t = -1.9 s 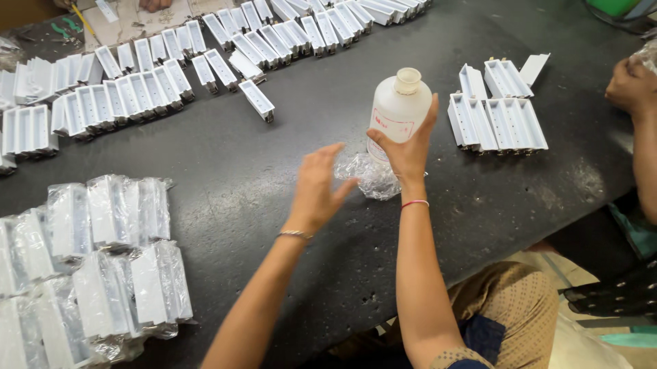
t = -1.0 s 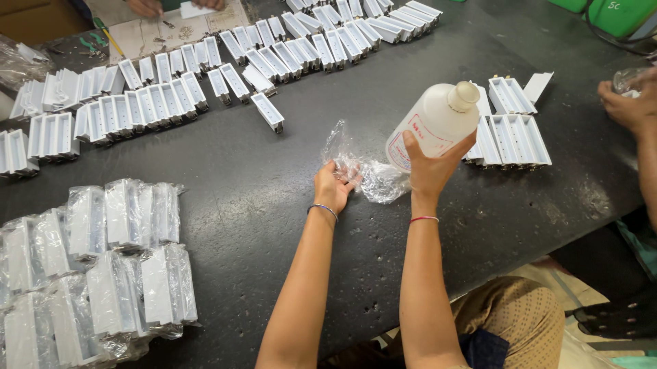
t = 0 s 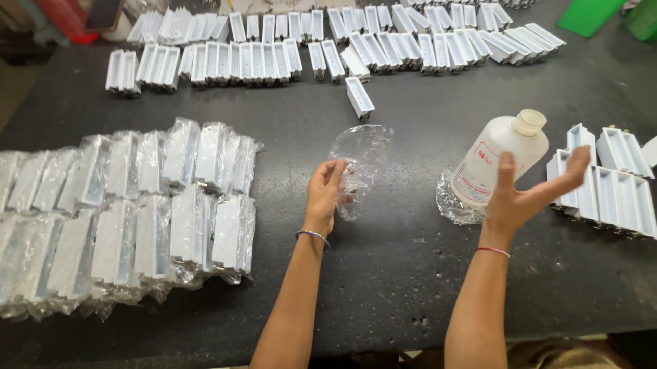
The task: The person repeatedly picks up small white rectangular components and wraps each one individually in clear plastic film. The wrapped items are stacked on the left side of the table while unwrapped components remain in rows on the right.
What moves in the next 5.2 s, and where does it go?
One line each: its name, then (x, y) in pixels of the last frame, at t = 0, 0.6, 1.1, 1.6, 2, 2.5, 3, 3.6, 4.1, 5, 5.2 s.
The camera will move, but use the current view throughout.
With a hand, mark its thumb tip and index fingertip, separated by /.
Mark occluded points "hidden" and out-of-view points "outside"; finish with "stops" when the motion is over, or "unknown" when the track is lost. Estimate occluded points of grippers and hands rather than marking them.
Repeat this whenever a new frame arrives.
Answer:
clear plastic film bag: (361, 166) (364, 188) (363, 176) (345, 187) (346, 186) (371, 213) (367, 185) (328, 192) (322, 195) (303, 176) (302, 172)
left hand: (341, 166)/(345, 166) (330, 160)/(335, 165) (334, 167)/(334, 169) (304, 157)/(307, 163) (296, 158)/(296, 167) (338, 168)/(336, 172) (329, 169)/(331, 180) (290, 180)/(285, 175) (335, 182)/(325, 164) (355, 174)/(333, 157) (361, 189)/(332, 156)
right hand: (504, 160)/(577, 154) (405, 162)/(401, 167) (370, 195)/(373, 190) (386, 196)/(373, 179) (381, 201)/(384, 199) (354, 221)/(340, 198) (347, 224)/(365, 157) (339, 230)/(350, 185) (355, 226)/(351, 211) (362, 133)/(362, 123) (340, 108)/(353, 95)

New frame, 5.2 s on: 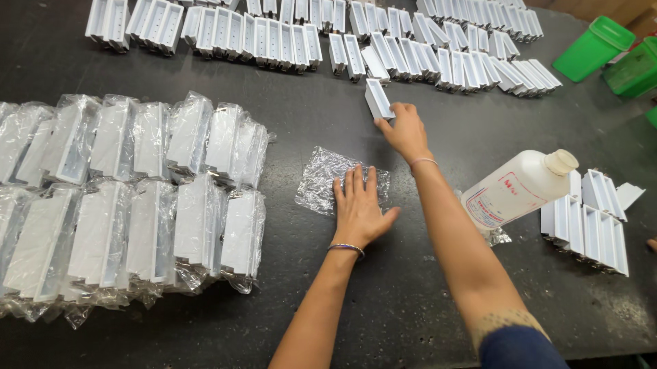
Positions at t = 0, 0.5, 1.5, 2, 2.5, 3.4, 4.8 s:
clear plastic film bag: (335, 182) (316, 171) (354, 186) (357, 187) (387, 195) (380, 188) (390, 189)
white rectangular component: (379, 101) (395, 135) (366, 176) (361, 187) (361, 187) (370, 187) (398, 207)
left hand: (396, 209)/(367, 169) (356, 170)/(351, 149) (416, 190)/(407, 168) (420, 193)/(413, 171) (340, 170)/(338, 155) (367, 182)/(352, 165) (395, 199)/(385, 191)
right hand: (377, 119)/(391, 107) (413, 143)/(409, 146) (400, 200)/(390, 196) (395, 211)/(386, 209) (424, 216)/(410, 214) (405, 204)/(407, 187) (412, 190)/(403, 185)

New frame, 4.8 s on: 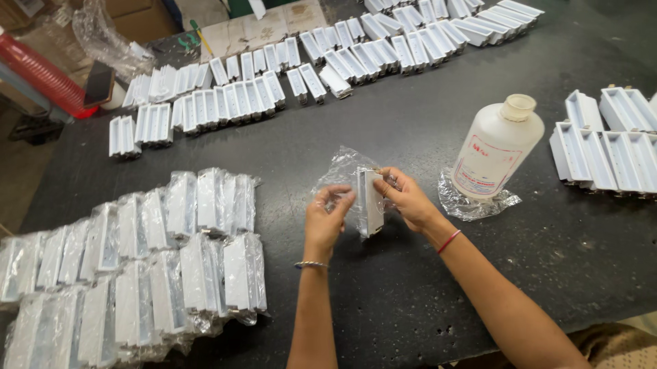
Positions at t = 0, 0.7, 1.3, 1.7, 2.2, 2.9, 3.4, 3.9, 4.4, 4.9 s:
clear plastic film bag: (354, 187) (357, 197) (356, 203) (361, 205) (364, 188) (377, 192) (366, 209) (368, 206) (379, 202) (380, 209)
white rectangular component: (370, 201) (365, 211) (360, 215) (363, 221) (356, 199) (367, 203) (363, 222) (365, 218) (377, 209) (378, 218)
left hand: (355, 195)/(349, 191) (350, 200)/(347, 180) (353, 191)/(327, 172) (364, 192)/(359, 175) (367, 193)/(352, 175) (374, 201)/(369, 185) (371, 202)/(358, 189) (375, 204)/(358, 185) (385, 206)/(382, 186) (385, 205)/(385, 187)
right hand: (376, 181)/(371, 178) (371, 190)/(364, 183) (371, 194)/(361, 186) (368, 197)/(362, 193) (384, 180)/(386, 161) (405, 165)/(406, 158) (382, 192)/(370, 177) (383, 191)/(372, 179) (388, 188)/(384, 179) (388, 187)/(385, 184)

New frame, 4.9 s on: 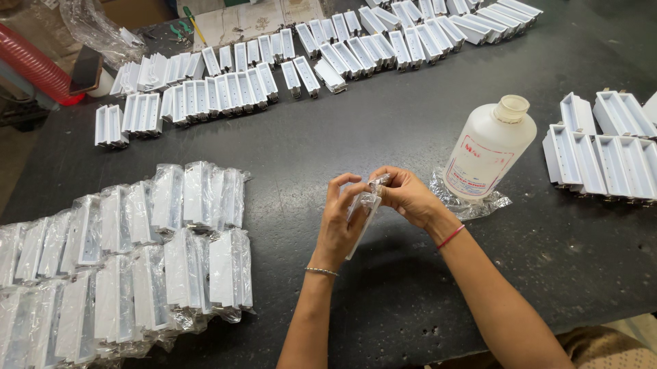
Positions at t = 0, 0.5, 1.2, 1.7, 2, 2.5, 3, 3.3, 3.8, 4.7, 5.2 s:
clear plastic film bag: (365, 209) (374, 208) (366, 211) (368, 214) (367, 206) (360, 213) (358, 208) (364, 216) (363, 200) (56, 171) (61, 215)
white rectangular component: (363, 217) (372, 213) (364, 216) (366, 219) (366, 209) (358, 219) (358, 215) (363, 221) (363, 205) (56, 171) (61, 215)
left hand: (370, 204)/(370, 187) (376, 210)/(378, 192) (374, 207)/(361, 185) (376, 204)/(375, 188) (376, 202)/(372, 188) (371, 201)/(360, 187) (371, 193)/(349, 179) (366, 199)/(354, 187) (370, 195)/(356, 177) (86, 173)/(30, 171) (76, 203)/(42, 199)
right hand: (375, 186)/(371, 183) (388, 165)/(377, 186) (374, 189)/(371, 184) (373, 182)/(374, 180) (375, 179)/(373, 180) (371, 188)/(370, 187) (370, 196)/(369, 187) (370, 195)/(370, 183) (377, 190)/(373, 178) (374, 169)/(370, 163) (369, 172)/(363, 169)

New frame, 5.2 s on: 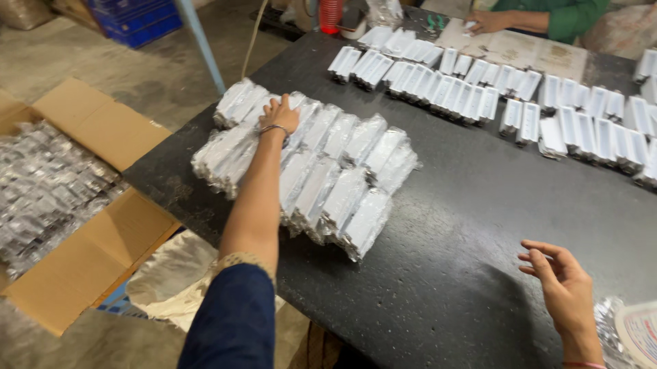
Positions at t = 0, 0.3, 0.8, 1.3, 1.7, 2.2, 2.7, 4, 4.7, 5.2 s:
white plastic bottle with red label: (639, 334) (639, 334) (639, 334) outside outside outside stops
clear plastic film bag: (610, 328) (610, 328) (610, 328) (644, 364) (568, 272) (528, 264) (519, 237) (524, 224) (510, 224) (501, 222)
left hand: (305, 105)/(289, 88) (313, 95)/(286, 75) (509, 243)/(511, 219) outside/(601, 351) (517, 245)/(517, 251) (506, 223)/(503, 226) (481, 207)/(487, 220) (501, 206)/(498, 213) (478, 207)/(474, 212) (464, 195)/(458, 199)
right hand: (535, 252)/(527, 244) (514, 257)/(510, 251) (518, 257)/(524, 249) outside outside (528, 263)/(534, 249) (562, 261)/(553, 266) (530, 268)/(559, 230) (529, 266)/(560, 234) (524, 265)/(549, 232)

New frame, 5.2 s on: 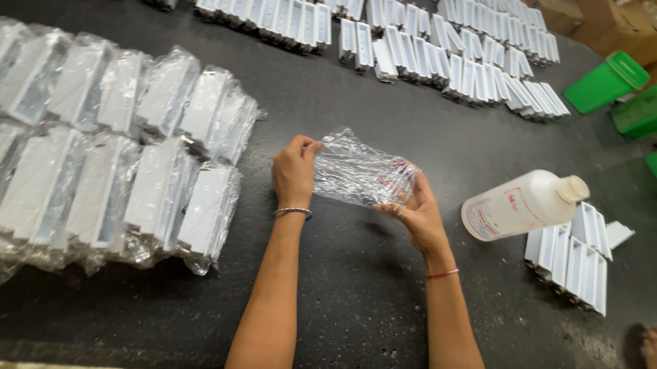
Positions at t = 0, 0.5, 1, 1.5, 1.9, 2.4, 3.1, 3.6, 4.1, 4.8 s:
clear plastic film bag: (361, 172) (350, 171) (332, 164) (293, 120) (289, 106) (289, 109) (290, 123) (296, 126) (337, 143) (353, 166)
white rectangular component: (347, 40) (347, 40) (347, 40) (347, 40) (347, 40) (339, 50) (401, 182) (374, 189) (377, 191) (364, 183)
white rectangular component: (363, 45) (363, 45) (363, 45) (363, 45) (351, 31) (357, 51) (416, 182) stops
left hand: (320, 143)/(315, 148) (300, 143)/(297, 146) (371, 192)/(373, 175) (321, 146)/(330, 130) (316, 131)/(321, 116) (315, 130)/(319, 117) (311, 146)/(320, 131) (315, 151)/(325, 131) (353, 177)/(380, 152) (364, 214)/(398, 194)
right hand: (386, 204)/(400, 164) (379, 203)/(400, 167) (363, 204)/(383, 160) (364, 133)/(365, 121) (339, 59)/(336, 35) (351, 70)/(348, 64) (417, 220)/(416, 208) (380, 205)/(388, 200) (394, 192)/(387, 197) (391, 204)/(380, 199)

